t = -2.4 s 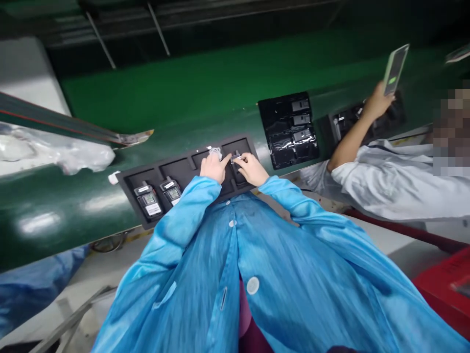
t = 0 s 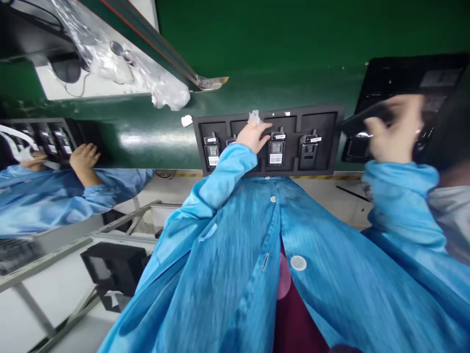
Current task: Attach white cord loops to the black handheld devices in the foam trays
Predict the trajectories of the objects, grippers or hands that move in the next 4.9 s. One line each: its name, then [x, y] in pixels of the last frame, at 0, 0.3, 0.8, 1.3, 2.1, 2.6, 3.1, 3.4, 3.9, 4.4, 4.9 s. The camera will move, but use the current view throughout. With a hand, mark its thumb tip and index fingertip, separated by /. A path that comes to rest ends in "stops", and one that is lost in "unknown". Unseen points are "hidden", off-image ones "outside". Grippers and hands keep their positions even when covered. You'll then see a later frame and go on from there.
bunch of white cord loops: [254, 119] [263, 116] [263, 118] [259, 123] [215, 158] [205, 159] [209, 133] [215, 130] stops
black radio battery pack: [365, 118] [273, 152] stops
black radio battery pack: [433, 103] [433, 103] [433, 103] [433, 103] [431, 96] [351, 122] [276, 146] [232, 160] [236, 158] stops
left hand: [267, 136]/[270, 125] [271, 137]/[275, 128] [271, 138]/[274, 131] [271, 139]/[273, 133] [233, 162]/[229, 155] [224, 163]/[218, 154] [226, 148]/[225, 140] [229, 147]/[231, 139] stops
right hand: [365, 118]/[387, 101] [280, 154]/[276, 143] [278, 152]/[274, 140] [277, 154]/[275, 138] [412, 94]/[460, 92] unknown

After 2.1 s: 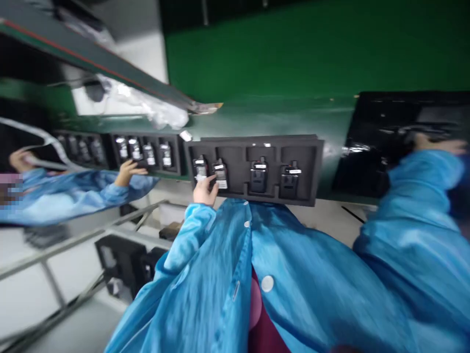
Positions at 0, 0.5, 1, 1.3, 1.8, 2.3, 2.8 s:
bunch of white cord loops: [201, 179] [193, 179] [199, 155] [205, 153] stops
black radio battery pack: [428, 134] [335, 156] [257, 174] [217, 183] [222, 180] stops
left hand: [218, 184]/[215, 176] [209, 184]/[206, 174] [213, 169]/[214, 161] [216, 169]/[218, 161] stops

